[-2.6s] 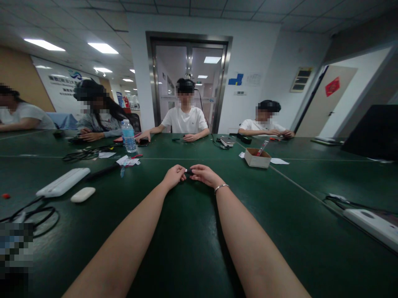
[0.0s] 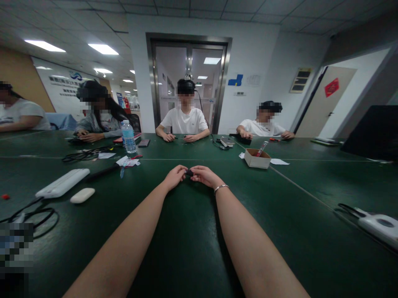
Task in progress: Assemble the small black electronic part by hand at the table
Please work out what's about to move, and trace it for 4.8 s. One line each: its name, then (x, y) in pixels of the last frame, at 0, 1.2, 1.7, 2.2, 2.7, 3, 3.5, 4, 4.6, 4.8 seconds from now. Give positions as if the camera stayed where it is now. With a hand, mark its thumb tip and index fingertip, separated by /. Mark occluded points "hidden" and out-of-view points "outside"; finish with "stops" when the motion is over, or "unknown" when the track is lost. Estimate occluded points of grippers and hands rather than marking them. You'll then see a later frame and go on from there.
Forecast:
right hand: (191, 171)/(191, 170) (192, 171)/(191, 170) (191, 171)/(191, 169) (191, 171)/(191, 170) (193, 167)/(193, 169) (192, 169)/(193, 165) stops

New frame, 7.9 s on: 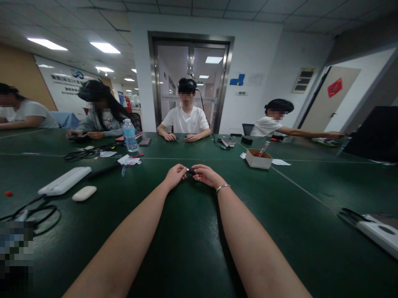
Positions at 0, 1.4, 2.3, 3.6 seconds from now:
right hand: (195, 172)/(193, 167) (195, 172)/(193, 167) (192, 176)/(192, 169) (272, 218)/(267, 215)

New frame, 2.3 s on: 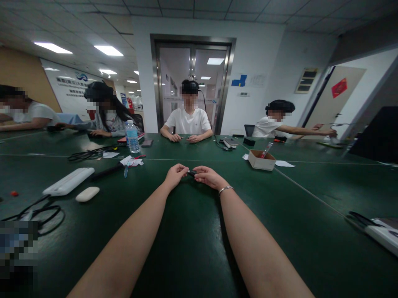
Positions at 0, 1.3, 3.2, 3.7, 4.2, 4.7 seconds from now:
right hand: (194, 178)/(194, 170) (276, 221)/(271, 219) unknown

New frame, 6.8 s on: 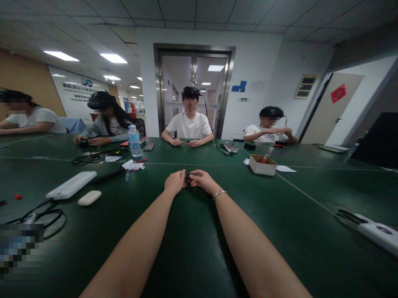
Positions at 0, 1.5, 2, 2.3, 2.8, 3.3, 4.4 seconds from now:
left hand: (186, 170)/(186, 180) (185, 171)/(185, 182) (187, 173)/(186, 177) (188, 174)/(187, 172) stops

